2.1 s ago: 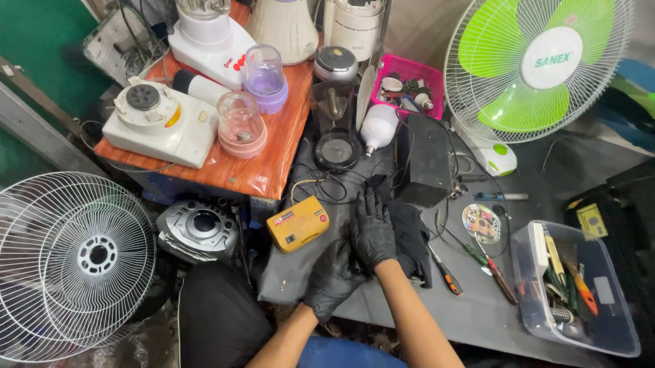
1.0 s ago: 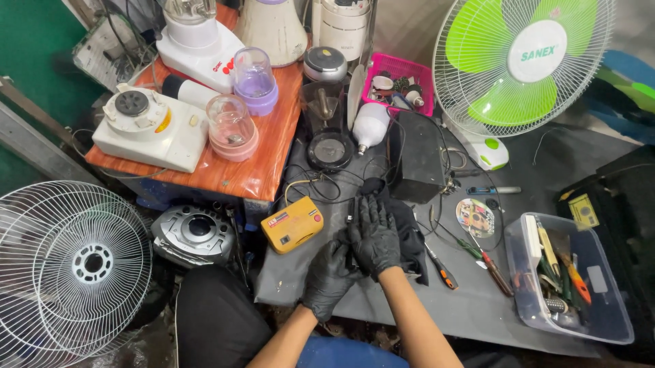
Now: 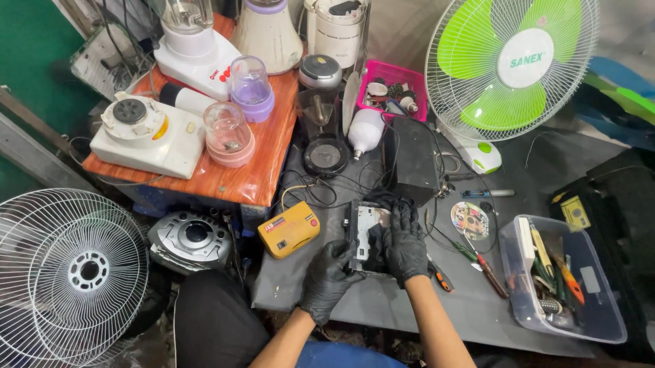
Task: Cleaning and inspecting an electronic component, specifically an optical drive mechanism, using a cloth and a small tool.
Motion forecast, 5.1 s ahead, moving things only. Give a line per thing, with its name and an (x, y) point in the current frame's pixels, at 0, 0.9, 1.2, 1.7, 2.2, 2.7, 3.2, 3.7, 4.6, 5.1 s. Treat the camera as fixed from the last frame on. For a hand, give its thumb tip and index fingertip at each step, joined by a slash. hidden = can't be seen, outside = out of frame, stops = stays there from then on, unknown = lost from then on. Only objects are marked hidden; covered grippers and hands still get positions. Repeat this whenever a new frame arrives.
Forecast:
black cloth: (394, 220) (400, 224) (404, 232) (389, 240) (402, 252) (412, 243) (412, 240) (407, 252) (419, 265) (427, 273)
left hand: (362, 273)/(358, 245) (365, 270)/(355, 242) (364, 272)/(355, 242) (360, 267)/(354, 241) (357, 268)/(355, 242) (360, 270)/(351, 238) (362, 270)/(346, 241) (346, 266)/(354, 239) (363, 268)/(354, 240) (362, 269)/(354, 237)
right hand: (386, 230)/(397, 206) (382, 248)/(389, 222) (373, 226)/(385, 201) (371, 283)/(367, 261) (359, 290)/(362, 257) (395, 288)/(404, 259) (397, 283)/(406, 259) (355, 294)/(367, 263) (358, 292)/(398, 273) (378, 290)/(415, 276)

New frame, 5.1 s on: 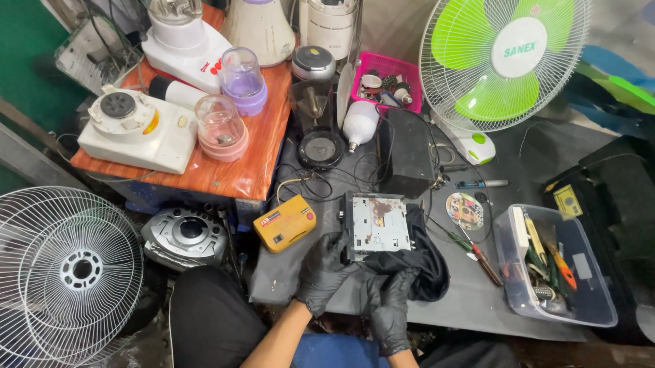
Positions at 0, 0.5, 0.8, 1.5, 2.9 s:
black cloth: (422, 264) (419, 261) (412, 260) (415, 254) (416, 248)
right hand: (373, 283)/(409, 268) (377, 282)/(408, 268) (350, 290)/(372, 261) (376, 277)/(404, 255) (382, 273)/(404, 250)

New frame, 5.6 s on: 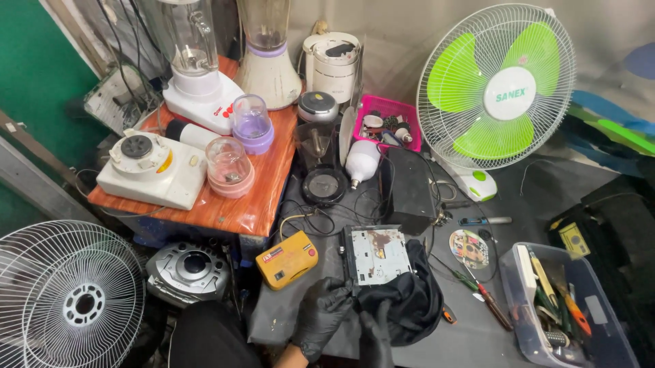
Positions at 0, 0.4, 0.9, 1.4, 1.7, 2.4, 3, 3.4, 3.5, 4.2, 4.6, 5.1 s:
black cloth: (411, 298) (413, 297) (404, 266) (376, 254) (374, 253) (390, 253) (389, 257) (395, 266) (393, 268) (393, 267) (391, 255) (390, 274)
metal optical drive unit: (377, 257) (376, 258) (375, 259) (371, 264) (368, 265) (367, 265) (366, 264) (371, 250) stops
right hand: (369, 312)/(371, 299) (371, 315)/(369, 306) (427, 259)/(426, 250) (376, 260)/(385, 233) (376, 264)/(380, 238) (363, 265)/(361, 242) (366, 261)/(366, 239) (359, 284)/(353, 264) (350, 283)/(345, 259) (354, 294)/(348, 269) (344, 255)/(347, 228) (352, 309)/(347, 280)

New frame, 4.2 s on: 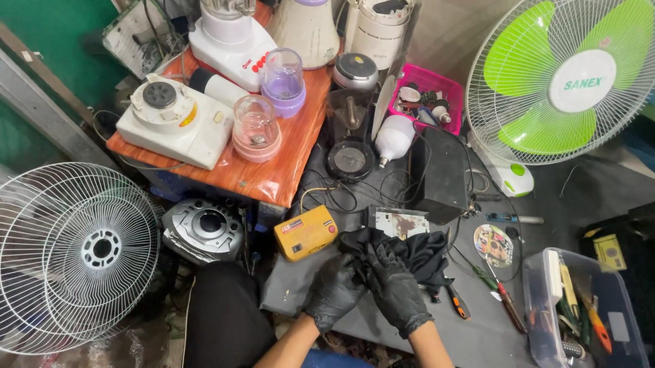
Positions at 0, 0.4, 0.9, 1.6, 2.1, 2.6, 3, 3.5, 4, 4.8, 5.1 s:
black cloth: (413, 254) (412, 240) (408, 259) (413, 251) (411, 241) (411, 259) (411, 241) (409, 252) (419, 236) (422, 253) (421, 237)
metal optical drive unit: (397, 231) (400, 233) (397, 231) (399, 227) (400, 233) (400, 232) (405, 234) (402, 235) (398, 245) (400, 240) (396, 246)
left hand: (369, 274)/(366, 261) (368, 276)/(363, 273) (354, 275)/(363, 269) (356, 274)/(358, 278) (369, 277)/(361, 278) (356, 275)/(352, 265) (369, 276)/(362, 253) (365, 278)/(373, 248) (366, 277)/(378, 265) stops
right hand: (370, 274)/(366, 248) (363, 233)/(369, 206) (365, 287)/(363, 259) (362, 260)/(363, 235) (363, 234)/(366, 207) (364, 281)/(359, 263) (369, 241)/(374, 214) (385, 268)/(387, 247) (402, 248)/(414, 225) (401, 271)/(403, 249) (403, 242)/(411, 221)

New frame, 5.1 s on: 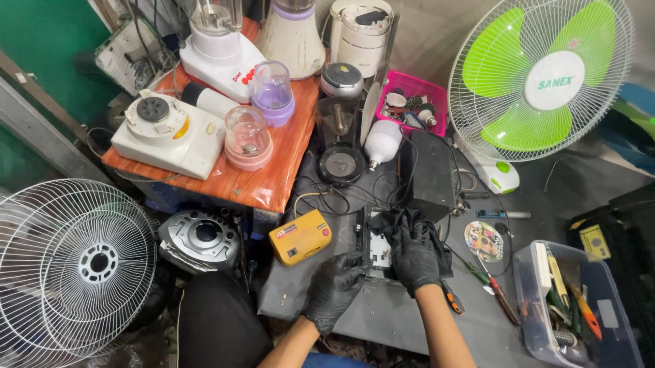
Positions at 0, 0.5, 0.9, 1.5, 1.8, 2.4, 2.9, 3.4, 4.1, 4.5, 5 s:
black cloth: (414, 237) (417, 248) (415, 247) (407, 237) (413, 251) (413, 255) (410, 247) (423, 266) (424, 272) (418, 273) (417, 271)
metal optical drive unit: (389, 245) (391, 239) (389, 241) (383, 246) (393, 233) (393, 234) (393, 243) (395, 239) stops
left hand: (361, 276)/(369, 266) (358, 275)/(364, 257) (360, 274)/(364, 258) (361, 273)/(365, 259) (360, 272)/(364, 258) (358, 274)/(362, 255) (359, 275)/(362, 259) (354, 271)/(354, 257) (350, 278)/(353, 262) stops
right hand: (397, 243)/(403, 222) (381, 259)/(377, 238) (380, 252)/(380, 236) (388, 248)/(396, 225) (386, 269)/(385, 251) (380, 274)/(378, 259) (397, 265)/(403, 248) (410, 279)/(407, 278) (399, 279)/(401, 285) (375, 286)/(375, 263) (362, 291)/(369, 277)

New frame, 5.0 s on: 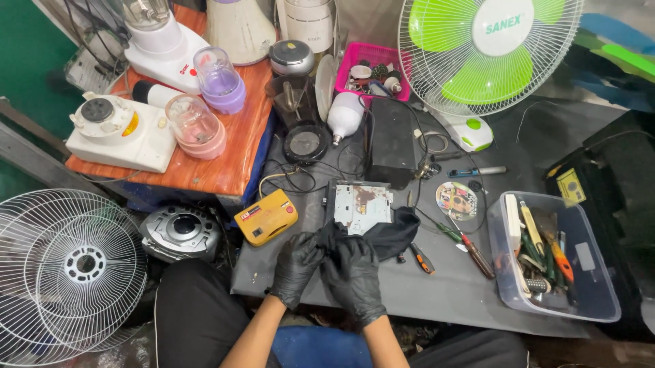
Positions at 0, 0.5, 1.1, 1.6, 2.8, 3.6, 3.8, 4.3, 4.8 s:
black cloth: (381, 236) (384, 236) (372, 242) (372, 239) (368, 227) (359, 235) stops
yellow box-shaped device: (266, 218) (266, 218) (269, 218) (273, 217) (314, 246) (324, 232) (311, 240) (331, 215) (314, 238)
left hand: (319, 249)/(322, 237) (321, 249)/(322, 234) (253, 224)/(241, 212) (285, 238)/(249, 211) (322, 252)/(305, 228) (303, 242)/(297, 220) (321, 248)/(296, 216) (303, 239)/(292, 215) (316, 244)/(289, 216)
right hand: (328, 261)/(334, 247) (348, 256)/(347, 247) (380, 247)/(368, 244) (361, 255)/(350, 246) (325, 242)/(325, 214) (302, 255)/(295, 228) (304, 249)/(300, 218) (299, 257)/(290, 230) (304, 238)/(302, 209)

